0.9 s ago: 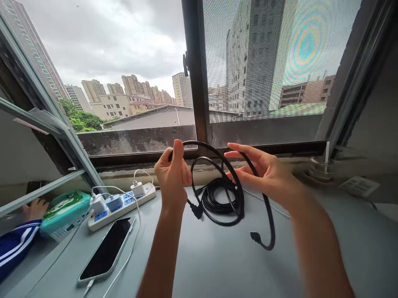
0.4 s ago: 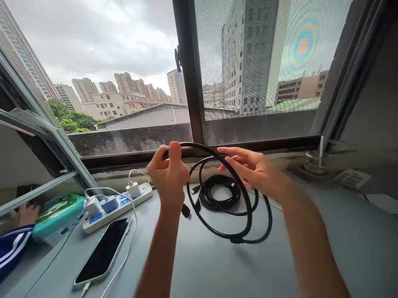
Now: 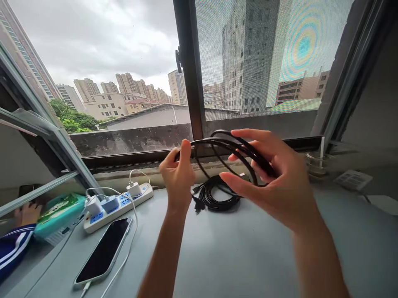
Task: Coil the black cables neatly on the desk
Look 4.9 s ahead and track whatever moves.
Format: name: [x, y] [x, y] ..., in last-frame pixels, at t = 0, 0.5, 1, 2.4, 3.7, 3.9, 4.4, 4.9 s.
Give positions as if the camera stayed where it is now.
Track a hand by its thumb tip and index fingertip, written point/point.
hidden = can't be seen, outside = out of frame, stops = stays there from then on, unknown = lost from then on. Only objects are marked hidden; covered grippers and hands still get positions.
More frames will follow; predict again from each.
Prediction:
black cable with thick loops: [227, 160] [244, 161] [235, 155] [219, 153] [207, 163] [216, 163] [220, 166] [223, 192]
left hand: [186, 139]/[181, 169] [205, 148]/[180, 136] [210, 146]/[213, 170] [203, 150]/[206, 151] [179, 144]/[171, 176] [186, 145]/[179, 175] [192, 144]/[187, 170] [211, 186]/[210, 182]
right hand: [231, 167]/[234, 136] [261, 139]/[266, 119] [253, 146]/[257, 116] [235, 141]/[241, 134] [222, 155]/[226, 159] [228, 152]/[240, 167] [229, 146]/[234, 131] [224, 178]/[225, 174]

